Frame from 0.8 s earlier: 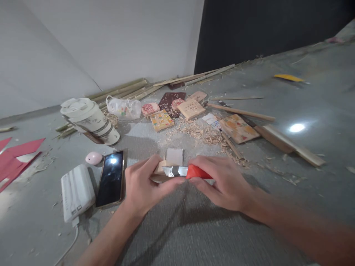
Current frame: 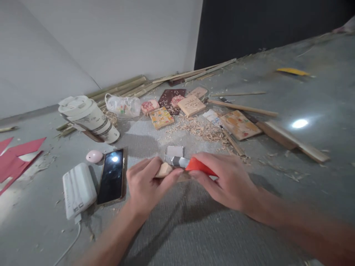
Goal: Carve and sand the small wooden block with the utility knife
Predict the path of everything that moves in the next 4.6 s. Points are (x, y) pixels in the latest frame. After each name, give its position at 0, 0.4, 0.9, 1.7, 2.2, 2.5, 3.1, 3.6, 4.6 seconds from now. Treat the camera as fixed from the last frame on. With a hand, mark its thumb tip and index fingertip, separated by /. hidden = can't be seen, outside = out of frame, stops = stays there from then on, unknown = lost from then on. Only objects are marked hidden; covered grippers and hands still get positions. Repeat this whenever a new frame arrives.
red utility knife: (192, 165) (194, 163) (193, 164) (191, 174) (190, 174) (191, 172) (196, 162) (192, 174) (191, 169)
left hand: (184, 168)/(157, 183) (179, 168)/(151, 179) (170, 164)/(163, 175) (192, 180)/(161, 177) (188, 176)/(159, 180) (190, 179)/(158, 179) (189, 174)/(162, 182) (190, 182)/(157, 178) (187, 171)/(155, 178)
right hand: (190, 171)/(195, 174) (192, 168)/(203, 174) (190, 169)/(203, 175) (188, 180)/(193, 179) (188, 180)/(194, 182) (189, 178)/(195, 182) (193, 168)/(201, 173) (189, 180)/(197, 182) (191, 175)/(196, 177)

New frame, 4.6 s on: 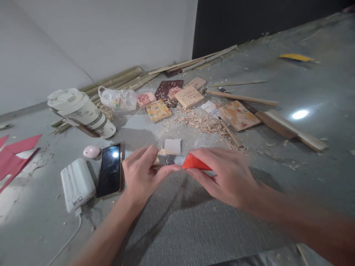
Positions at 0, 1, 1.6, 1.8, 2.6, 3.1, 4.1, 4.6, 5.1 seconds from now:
small wooden block: (159, 163) (163, 165) (159, 166) (159, 166) (161, 166) (161, 163) (157, 166) (159, 168) (161, 170)
red utility knife: (187, 161) (190, 158) (187, 169) (187, 169) (189, 161) (190, 159) (188, 169) (187, 170) (188, 166)
left hand: (183, 163)/(151, 171) (168, 157)/(156, 169) (186, 176)/(158, 170) (188, 175)/(158, 171) (182, 165)/(152, 174) (176, 161)/(154, 171) (180, 175)/(158, 166) (183, 174)/(162, 168) (187, 172)/(160, 169)
right hand: (187, 167)/(192, 169) (186, 164)/(198, 168) (185, 175)/(188, 173) (184, 176)/(188, 173) (187, 168)/(195, 171) (187, 164)/(200, 171) (185, 176)/(190, 175) (183, 178)/(195, 179) (185, 172)/(195, 175)

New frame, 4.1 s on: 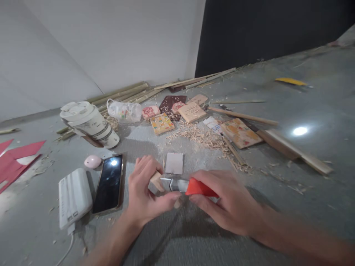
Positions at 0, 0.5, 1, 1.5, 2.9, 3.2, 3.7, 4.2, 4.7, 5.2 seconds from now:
red utility knife: (190, 187) (189, 188) (191, 183) (190, 190) (191, 185) (191, 177) (190, 185) (191, 179) (191, 183) (191, 184)
left hand: (183, 195)/(161, 182) (187, 195)/(164, 184) (190, 192)/(162, 186) (195, 204)/(165, 187) (192, 192)/(166, 164) (183, 175)/(162, 168) (190, 192)/(161, 156) (192, 187)/(165, 174) (193, 192)/(165, 156) unknown
right hand: (187, 194)/(193, 194) (185, 197)/(197, 198) (188, 191)/(197, 194) (185, 200)/(191, 197) (187, 193)/(197, 194) (190, 185)/(199, 191) (186, 193)/(201, 197) (189, 185)/(200, 191) (189, 191)/(196, 192) (189, 192)/(196, 192)

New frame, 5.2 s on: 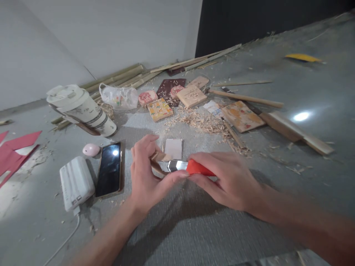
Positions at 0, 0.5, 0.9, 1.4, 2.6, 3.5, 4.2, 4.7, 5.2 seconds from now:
small wooden block: (163, 169) (165, 170) (163, 170) (165, 172) (165, 177) (169, 175) (155, 175) (161, 178) (162, 177)
red utility knife: (190, 167) (195, 160) (191, 164) (191, 168) (191, 171) (202, 148) (192, 166) (191, 178) (191, 176)
right hand: (188, 175)/(196, 175) (193, 165)/(199, 169) (189, 171)/(196, 173) (188, 175)/(191, 172) (188, 179)/(191, 174) (196, 155)/(200, 156) (188, 174)/(195, 171) (189, 185)/(192, 179) (190, 184)/(193, 179)

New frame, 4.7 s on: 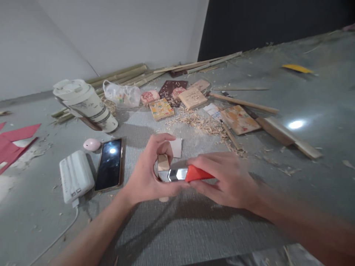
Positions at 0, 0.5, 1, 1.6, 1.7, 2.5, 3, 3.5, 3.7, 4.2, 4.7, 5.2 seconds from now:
small wooden block: (163, 171) (164, 171) (165, 171) (166, 172) (170, 174) (166, 170) (167, 170) (167, 169) (167, 169) (165, 168) (165, 167) (166, 164)
red utility knife: (190, 174) (190, 172) (191, 171) (194, 159) (198, 156) (193, 165) (193, 166) (192, 165) (192, 164) (194, 159) (196, 161) (192, 168)
left hand: (196, 185)/(176, 142) (194, 181)/(176, 144) (196, 180)/(175, 144) (190, 165)/(172, 146) (190, 167)/(173, 147) (197, 171)/(171, 134) (197, 174)/(171, 134) (197, 174)/(172, 137) (196, 173)/(172, 137) (188, 163)/(170, 139) (190, 166)/(165, 135) (194, 175)/(169, 138)
right hand: (188, 180)/(191, 175) (189, 179)/(192, 175) (189, 177)/(192, 174) (193, 166)/(194, 164) (195, 162)/(196, 163) (191, 170)/(194, 170) (191, 171)/(194, 170) (193, 168)/(195, 170) (193, 167)/(195, 169) (193, 164)/(196, 163) (193, 166)/(197, 169) (192, 173)/(195, 173)

